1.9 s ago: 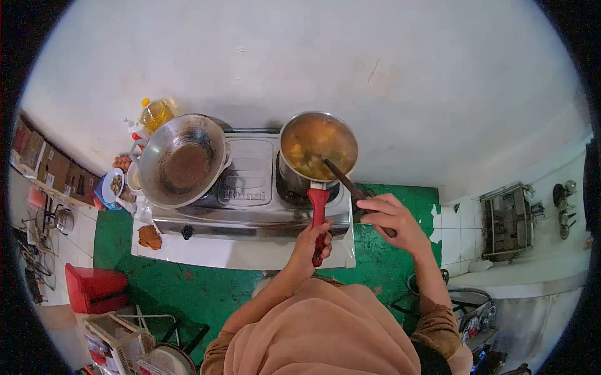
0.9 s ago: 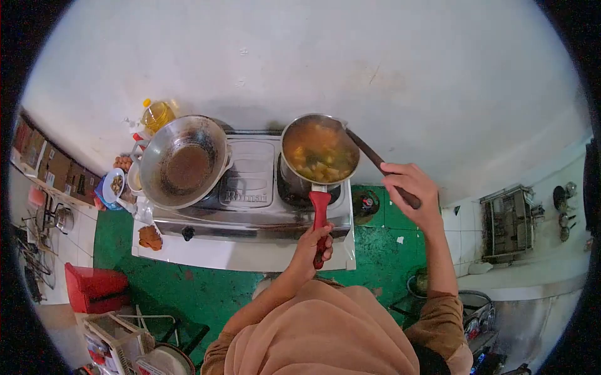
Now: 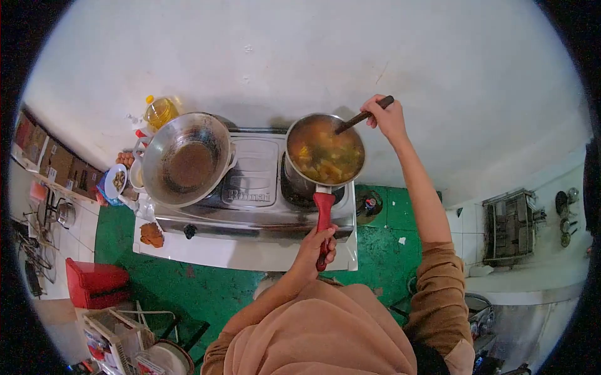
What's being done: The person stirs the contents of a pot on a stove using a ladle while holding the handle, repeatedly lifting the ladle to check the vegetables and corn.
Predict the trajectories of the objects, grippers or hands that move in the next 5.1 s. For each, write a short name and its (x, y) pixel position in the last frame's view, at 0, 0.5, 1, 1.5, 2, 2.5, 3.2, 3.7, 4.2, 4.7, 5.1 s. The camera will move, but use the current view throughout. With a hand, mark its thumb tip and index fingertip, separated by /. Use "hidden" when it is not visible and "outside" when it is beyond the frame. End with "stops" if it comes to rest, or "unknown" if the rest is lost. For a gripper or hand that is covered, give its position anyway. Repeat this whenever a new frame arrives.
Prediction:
metal ladle with dark wooden handle: (354, 121) (368, 135) (378, 155) (373, 181) (360, 165) (351, 136) (381, 148) (384, 160) (385, 163) (385, 144) (380, 143)
right hand: (368, 104)/(366, 110) (394, 121)/(390, 127) (402, 161)/(398, 165) (394, 222)/(395, 221) (370, 184)/(370, 180) (348, 120)/(355, 126) (411, 129)/(407, 137) (407, 163)/(404, 165) (419, 193)/(418, 184) (435, 150)/(436, 142) (431, 145)/(431, 139)

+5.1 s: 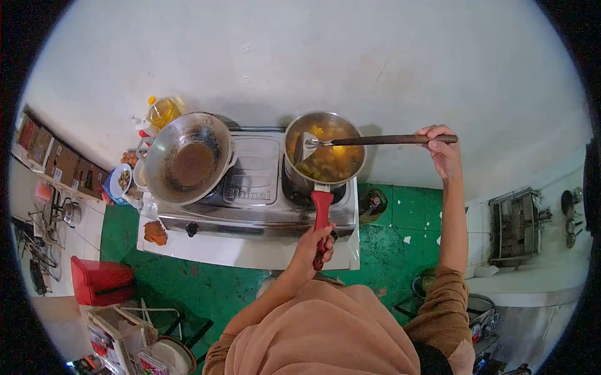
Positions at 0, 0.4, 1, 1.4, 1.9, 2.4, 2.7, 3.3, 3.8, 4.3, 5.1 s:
metal ladle with dark wooden handle: (377, 141) (373, 134) (353, 132) (334, 132) (308, 153) (326, 155) (336, 152) (376, 149) (397, 159) (409, 182) (367, 168)
right hand: (430, 142)/(431, 136) (424, 127)/(424, 118) (398, 115)/(397, 107) (358, 116)/(355, 110) (309, 162)/(306, 155) (343, 159)/(339, 148) (362, 153)/(360, 145) (415, 153)/(417, 147) (444, 180)/(447, 174) (455, 208)/(455, 202) (389, 173)/(389, 169)

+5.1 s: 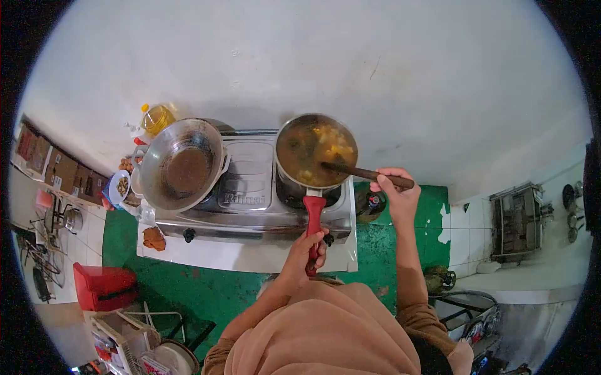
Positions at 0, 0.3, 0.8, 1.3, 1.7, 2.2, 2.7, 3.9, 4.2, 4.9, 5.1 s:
metal ladle with dark wooden handle: (359, 172) (361, 170) (357, 160) (338, 151) (331, 119) (341, 115) (358, 143) (377, 220) (347, 204) (348, 156) (350, 147)
right hand: (381, 177)/(381, 173) (390, 182)/(394, 174) (373, 189)/(381, 182) (348, 162)/(354, 156) (340, 100)/(344, 108) (359, 89)/(361, 100) (385, 133)/(383, 142) (401, 258)/(408, 252) (369, 231)/(375, 228) (363, 148)/(364, 150) (377, 133)/(376, 137)

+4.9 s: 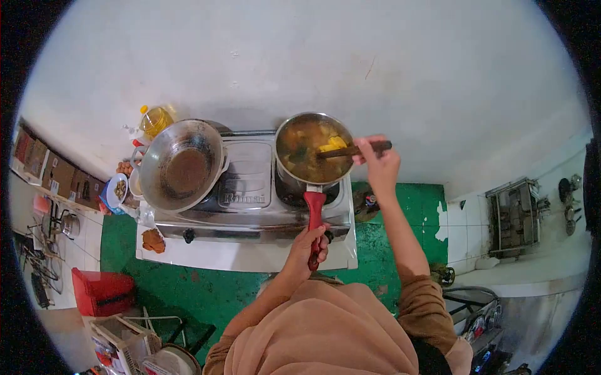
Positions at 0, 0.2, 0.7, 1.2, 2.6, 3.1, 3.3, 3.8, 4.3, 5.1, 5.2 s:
metal ladle with dark wooden handle: (347, 151) (349, 141) (352, 135) (326, 140) (372, 126) (354, 168) (349, 172) (329, 148) (338, 131) (371, 126) (370, 124)
right hand: (361, 142)/(362, 145) (374, 127)/(374, 131) (368, 150)/(376, 143) (328, 153)/(334, 138) (385, 106)/(388, 108) (360, 179)/(368, 174) (355, 205)/(367, 198) (338, 183)/(337, 173) (337, 128)/(344, 125) (390, 102)/(391, 106) (389, 100)/(391, 104)

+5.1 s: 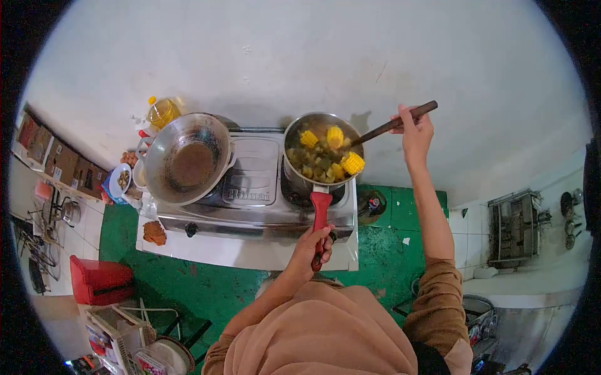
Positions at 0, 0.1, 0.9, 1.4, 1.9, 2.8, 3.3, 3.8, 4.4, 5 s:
metal ladle with dark wooden handle: (381, 129) (381, 127) (358, 182) (376, 200) (353, 202) (369, 149) (358, 178) (344, 156) (340, 128) (371, 123)
right hand: (401, 106)/(402, 111) (401, 104)/(402, 109) (362, 213)/(372, 205) (384, 254)/(401, 246) (362, 237)/(370, 230) (377, 173)/(387, 168) (366, 208)/(375, 201) (355, 194)/(353, 185) (338, 129)/(343, 124) (385, 104)/(387, 107)

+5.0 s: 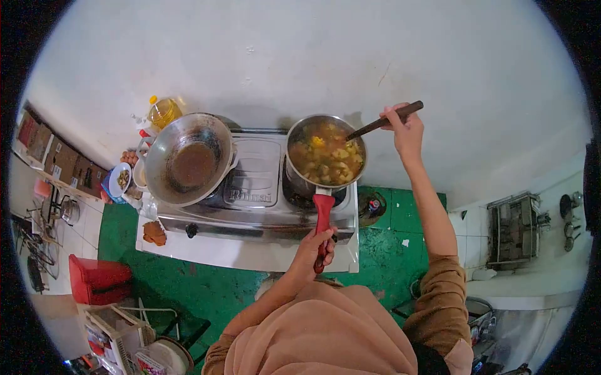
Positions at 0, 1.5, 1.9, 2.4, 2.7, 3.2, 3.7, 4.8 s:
metal ladle with dark wooden handle: (374, 126) (364, 192) (350, 184) (360, 179) (367, 184) (369, 174) (356, 157) (352, 149)
right hand: (388, 108)/(390, 111) (376, 235)/(389, 231) (364, 225)/(359, 217) (381, 232)/(378, 227) (389, 230)/(383, 221) (383, 209)/(385, 201) (369, 183)/(369, 177) (354, 157)/(355, 151)

